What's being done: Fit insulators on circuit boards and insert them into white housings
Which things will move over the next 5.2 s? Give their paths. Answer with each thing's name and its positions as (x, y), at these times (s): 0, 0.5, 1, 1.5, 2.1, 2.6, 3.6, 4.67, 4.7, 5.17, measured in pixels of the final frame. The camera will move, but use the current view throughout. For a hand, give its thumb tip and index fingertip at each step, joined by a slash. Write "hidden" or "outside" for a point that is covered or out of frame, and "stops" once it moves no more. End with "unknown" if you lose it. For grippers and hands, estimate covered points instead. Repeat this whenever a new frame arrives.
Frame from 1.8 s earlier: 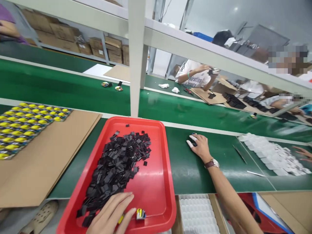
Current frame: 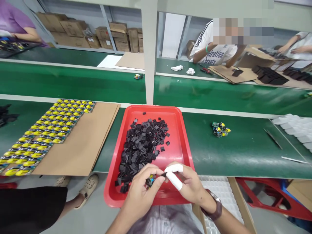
green and yellow circuit board: (151, 180) (156, 174) (162, 175) (163, 176) (162, 177) (163, 178) stops
black square insulator: (164, 174) (171, 172) (168, 173) (168, 173) (165, 172) (166, 174) (166, 175) hidden hidden (167, 175)
left hand: (162, 176)/(164, 178) (162, 177)/(161, 160) (164, 184)/(163, 165) (164, 184)/(165, 171) (164, 185)/(165, 173) (166, 186)/(165, 173) (166, 185)/(166, 173) stops
right hand: (169, 177)/(163, 173) (174, 173)/(172, 169) (170, 176)/(169, 171) (170, 177)/(168, 174) (169, 179)/(168, 180) (169, 179)/(167, 177) (170, 179)/(165, 180) (169, 180)/(166, 179) (169, 180)/(166, 178) (168, 178)/(167, 174)

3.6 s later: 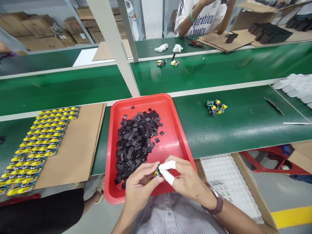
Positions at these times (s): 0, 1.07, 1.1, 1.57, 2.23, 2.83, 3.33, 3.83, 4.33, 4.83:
green and yellow circuit board: (158, 172) (160, 172) (159, 172) (159, 172) (155, 177) (212, 116) hidden hidden hidden hidden
green and yellow circuit board: hidden hidden hidden hidden hidden (149, 178) (152, 175) (147, 176) (140, 176) (143, 174)
black square insulator: (159, 168) hidden hidden (161, 168) (155, 175) hidden hidden hidden hidden hidden
black square insulator: hidden hidden hidden hidden hidden hidden hidden (156, 147) (153, 169) (157, 170)
left hand: (161, 178)/(158, 167) (163, 179)/(159, 167) (163, 179)/(159, 167) (163, 177)/(161, 165) (155, 176)/(155, 167) (150, 177)/(152, 166) (153, 176)/(156, 172) (143, 166)/(149, 162) (149, 169)/(153, 173) (152, 174)/(154, 168)
right hand: (163, 172)/(158, 174) (164, 172)/(159, 172) (163, 172)/(159, 171) (162, 171)/(160, 167) (160, 180)/(153, 174) (205, 115)/(206, 109) (187, 117)/(184, 113) (158, 146)/(155, 147) (158, 171)/(152, 166) (161, 169)/(156, 167)

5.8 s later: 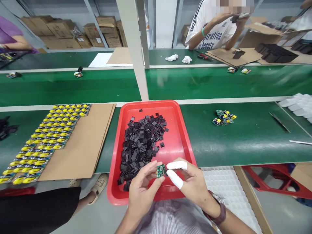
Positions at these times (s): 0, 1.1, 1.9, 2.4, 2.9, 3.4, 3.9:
green and yellow circuit board: (160, 171) (163, 173) (162, 173) (164, 174) (163, 176) (158, 178) (192, 143)
black square insulator: (167, 171) (165, 168) (163, 168) (167, 170) (165, 172) (159, 175) (192, 141)
left hand: (161, 177)/(157, 164) (165, 179)/(166, 170) (163, 179)/(164, 171) (162, 178)/(165, 169) (161, 180)/(164, 170) (158, 180)/(158, 170) (161, 179)/(161, 166)
right hand: (170, 171)/(168, 168) (169, 173)/(167, 175) (168, 173)/(166, 175) (168, 182)/(167, 163) (167, 181)/(166, 168) (162, 183)/(161, 172) (196, 145)/(195, 143)

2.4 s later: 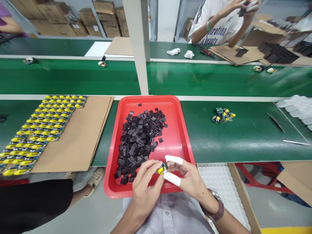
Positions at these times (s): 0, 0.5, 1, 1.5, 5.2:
green and yellow circuit board: (162, 169) (161, 171) (155, 173) (191, 140) hidden
black square insulator: (165, 166) (163, 167) (157, 170) (190, 137) hidden
left hand: (160, 173)/(163, 164) (159, 175)/(162, 165) (155, 174)/(156, 165) (159, 174)/(159, 162) (76, 121)/(72, 117)
right hand: (165, 177)/(165, 158) (165, 176)/(163, 163) (159, 178)/(158, 167) (195, 141)/(193, 140) unknown

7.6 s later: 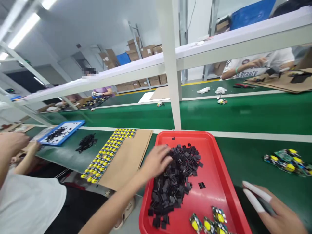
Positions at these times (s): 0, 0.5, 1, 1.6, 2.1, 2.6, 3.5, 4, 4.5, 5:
small bunch of yellow circuit boards: hidden (133, 137) (182, 175) (195, 218) hidden hidden hidden hidden hidden hidden
green and yellow circuit board: hidden hidden hidden hidden hidden hidden (187, 198) (195, 202) (197, 209) (198, 215)
black square insulator: (202, 185) (202, 185) (202, 185) (202, 185) (202, 185) (202, 185) (206, 204) (202, 206) hidden hidden
left hand: (169, 159)/(170, 149) (137, 139)/(136, 136) (179, 173)/(183, 173) (202, 217)/(200, 198) unknown

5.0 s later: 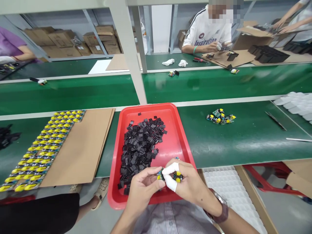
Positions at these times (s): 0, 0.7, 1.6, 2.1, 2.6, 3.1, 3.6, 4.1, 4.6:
green and yellow circuit board: (160, 175) (164, 177) (160, 178) (186, 143) (214, 117) hidden hidden hidden hidden
black square insulator: hidden hidden (161, 173) (187, 140) hidden hidden hidden hidden hidden
black square insulator: hidden hidden hidden hidden hidden (154, 153) (158, 165) (159, 176) (162, 175)
left hand: (165, 182)/(161, 170) (165, 180)/(166, 167) (161, 179)/(160, 169) (159, 177)/(153, 161) (153, 184)/(152, 172) (158, 187)/(161, 176) (155, 185)/(159, 176) (158, 180)/(162, 184) (155, 176)/(156, 169)
right hand: (166, 176)/(164, 179) (165, 176)/(166, 174) (165, 180)/(162, 174) (191, 146)/(189, 143) (209, 115)/(211, 111) (160, 154)/(156, 152) (162, 164)/(157, 166) (162, 180)/(160, 175) (172, 177)/(165, 173)

